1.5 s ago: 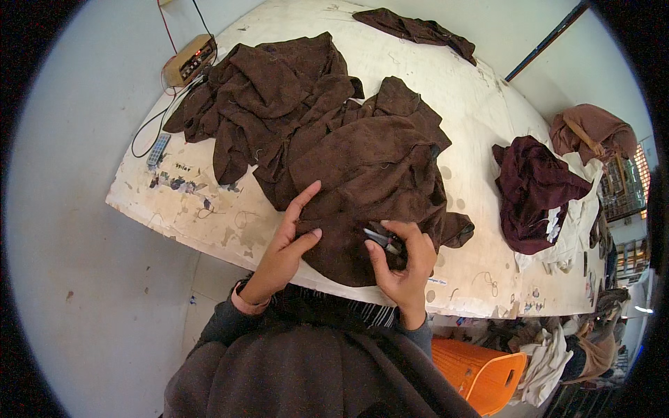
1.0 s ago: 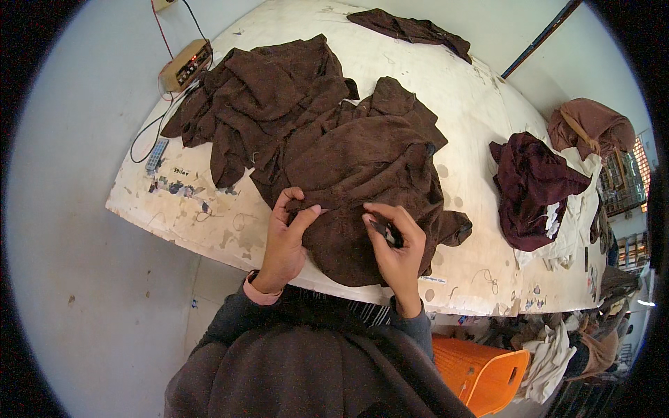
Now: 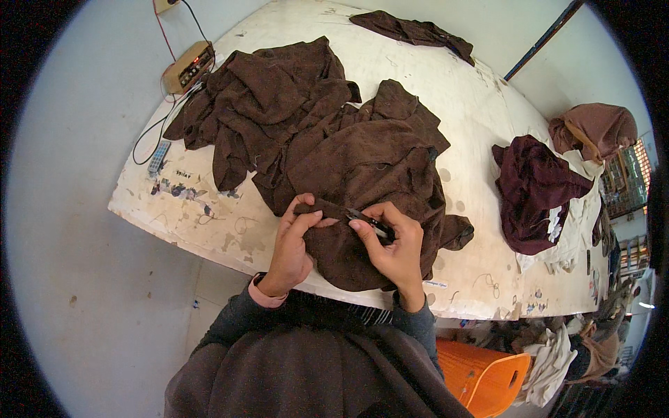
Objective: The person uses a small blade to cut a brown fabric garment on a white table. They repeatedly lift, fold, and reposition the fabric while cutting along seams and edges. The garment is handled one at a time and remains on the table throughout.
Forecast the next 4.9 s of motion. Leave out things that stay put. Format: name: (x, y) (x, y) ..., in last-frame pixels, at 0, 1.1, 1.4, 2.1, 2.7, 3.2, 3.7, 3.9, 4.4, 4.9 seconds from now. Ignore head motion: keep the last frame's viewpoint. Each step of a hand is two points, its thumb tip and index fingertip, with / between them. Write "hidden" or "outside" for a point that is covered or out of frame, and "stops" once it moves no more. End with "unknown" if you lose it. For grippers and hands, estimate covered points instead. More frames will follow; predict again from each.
brown fabric garment: (366, 183) (361, 187) (362, 186) (362, 187) (370, 190) (375, 176) (379, 179) (383, 184) (331, 202) (379, 192)
black thread snips: (372, 225) (435, 236) (381, 225) (408, 232) hidden hidden (419, 255) (427, 270) (459, 243) (503, 162)
left hand: (313, 214)/(313, 200) (294, 211)/(294, 198) (296, 213)/(295, 200) (289, 213)/(290, 201) (306, 266)/(282, 202) (298, 153)/(288, 140) (349, 236)/(353, 214) (343, 230)/(339, 196) (166, 210)/(108, 122) (310, 131)/(308, 124)
right hand: (357, 220)/(368, 218) (417, 218)/(419, 217) (366, 222)/(379, 217) (389, 214)/(403, 210) (458, 190)/(458, 190) (451, 128)/(477, 93) (373, 258)/(424, 211) (400, 260)/(454, 229) (444, 239)/(447, 218) (505, 167)/(514, 146)

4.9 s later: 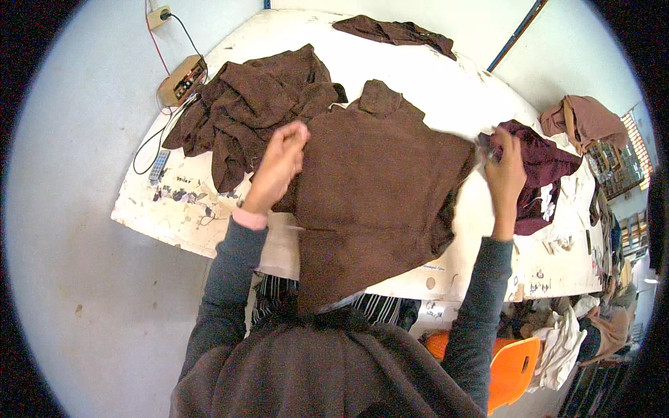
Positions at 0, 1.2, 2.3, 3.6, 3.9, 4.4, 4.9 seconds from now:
brown fabric garment: (371, 183) (364, 194) stops
black thread snips: (488, 146) (344, 263) (374, 277) (384, 286) (376, 304) (359, 299) (373, 281)
left hand: (302, 131)/(301, 125) (337, 275)/(341, 238) (343, 272)/(332, 221) (338, 278)/(334, 218) (337, 276)/(328, 220) (337, 279)/(329, 222) (335, 276)/(325, 218)
right hand: (490, 151)/(497, 130) (354, 268)/(344, 252) (361, 280)/(369, 266) (356, 280)/(358, 271) (352, 292)/(355, 288) (352, 275)/(353, 269) (352, 287)/(370, 270)

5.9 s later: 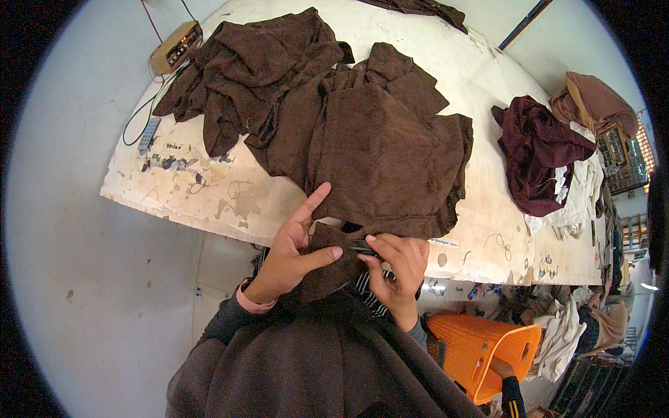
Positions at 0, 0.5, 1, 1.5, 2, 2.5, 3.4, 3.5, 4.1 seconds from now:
black thread snips: (370, 250) (372, 249) (379, 259) (405, 155) (352, 223) (372, 236) (311, 239) (312, 241) (360, 201)
left hand: (341, 252)/(327, 186) (342, 257)/(329, 187) (345, 256)/(325, 181) (304, 239)/(298, 229) (307, 237)/(295, 185) (291, 213)/(275, 183) (292, 196)/(291, 189) (298, 195)/(296, 189) (272, 198)/(271, 203)
right hand: (361, 254)/(369, 239) (364, 254)/(370, 238) (351, 252)/(358, 229) (381, 135)/(391, 123) (335, 216)/(330, 198) (349, 230)/(356, 223) (300, 243)/(317, 234) (301, 244)/(318, 235) (356, 205)/(359, 181)

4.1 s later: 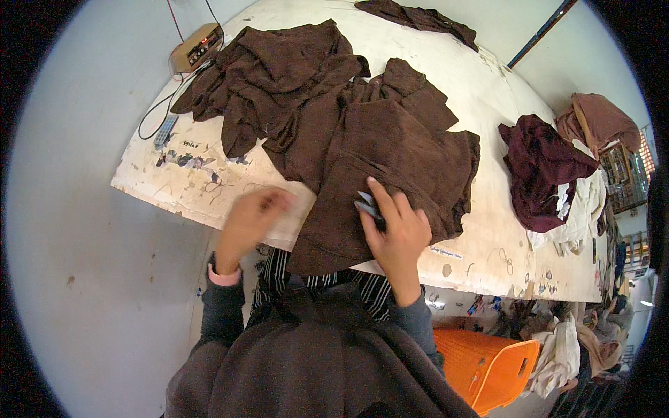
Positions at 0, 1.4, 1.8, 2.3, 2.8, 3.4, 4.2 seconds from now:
brown fabric garment: (382, 159) (395, 167) stops
black thread snips: (371, 209) (425, 230) (420, 238) (407, 236) (401, 237) (403, 239) (420, 238)
left hand: (286, 202)/(284, 208) (354, 213)/(361, 188) (341, 210)/(350, 186) (349, 217)/(353, 201) (346, 222)/(351, 203) (346, 226)/(358, 210) (336, 251)/(355, 207)
right hand: (367, 213)/(371, 190) (403, 211)/(403, 208) (399, 236)/(414, 222) (394, 236)/(406, 221) (391, 238)/(403, 226) (391, 240)/(402, 228) (397, 228)/(402, 214)

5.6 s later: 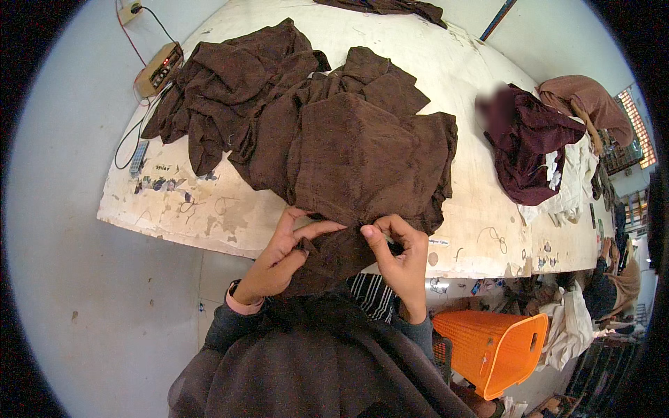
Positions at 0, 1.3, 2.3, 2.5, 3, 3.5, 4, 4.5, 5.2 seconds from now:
brown fabric garment: (358, 159) (343, 168) (336, 170) (336, 171) (340, 175) stops
black thread snips: (394, 246) (365, 269) (360, 257) (348, 248) (374, 271) (378, 252) (377, 266) (382, 270) (360, 284)
left hand: (304, 252)/(312, 206) (231, 184)/(219, 154) (314, 226)/(311, 230) (316, 227)/(314, 229) (288, 211)/(274, 202) (331, 242)/(328, 233) (333, 263)/(337, 263) (333, 264)/(337, 259) (331, 254)/(338, 247)
right hand: (362, 229)/(374, 233) (352, 266)/(345, 259) (346, 259)/(359, 244) (339, 252)/(352, 243) (351, 264)/(364, 250) (368, 249)/(375, 221) (356, 256)/(359, 249) (364, 264)/(379, 258) (353, 279)/(364, 262)

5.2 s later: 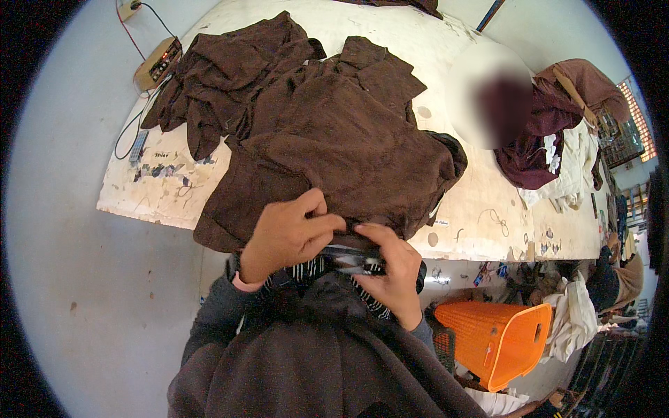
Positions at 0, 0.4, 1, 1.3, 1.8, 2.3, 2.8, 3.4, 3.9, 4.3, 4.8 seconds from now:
brown fabric garment: (337, 148) (355, 145) (355, 142) (352, 141) (349, 139) (349, 138) (327, 139) (311, 137) (313, 135) (311, 132) (307, 135)
black thread snips: (358, 262) (449, 239) (385, 243) (410, 240) (380, 219) (431, 216) (391, 234) (354, 225) (372, 226) (347, 198) (377, 209)
left hand: (328, 233)/(334, 225) (343, 234)/(328, 202) (366, 231)/(351, 216) (359, 228)/(342, 208) (359, 228)/(344, 212) (346, 203)/(334, 186) (224, 119)/(201, 95) (288, 199)/(279, 172) (283, 197)/(286, 179) (290, 202)/(296, 185) (289, 206)/(294, 190)
right hand: (350, 258)/(362, 240) (417, 235)/(424, 227) (379, 229)/(385, 216) (389, 232)/(404, 218) (380, 227)/(389, 210) (415, 212)/(433, 200) (367, 229)/(387, 227) (348, 213)/(358, 190) (349, 214)/(362, 196) (328, 202)/(347, 192) (346, 197)/(363, 187)

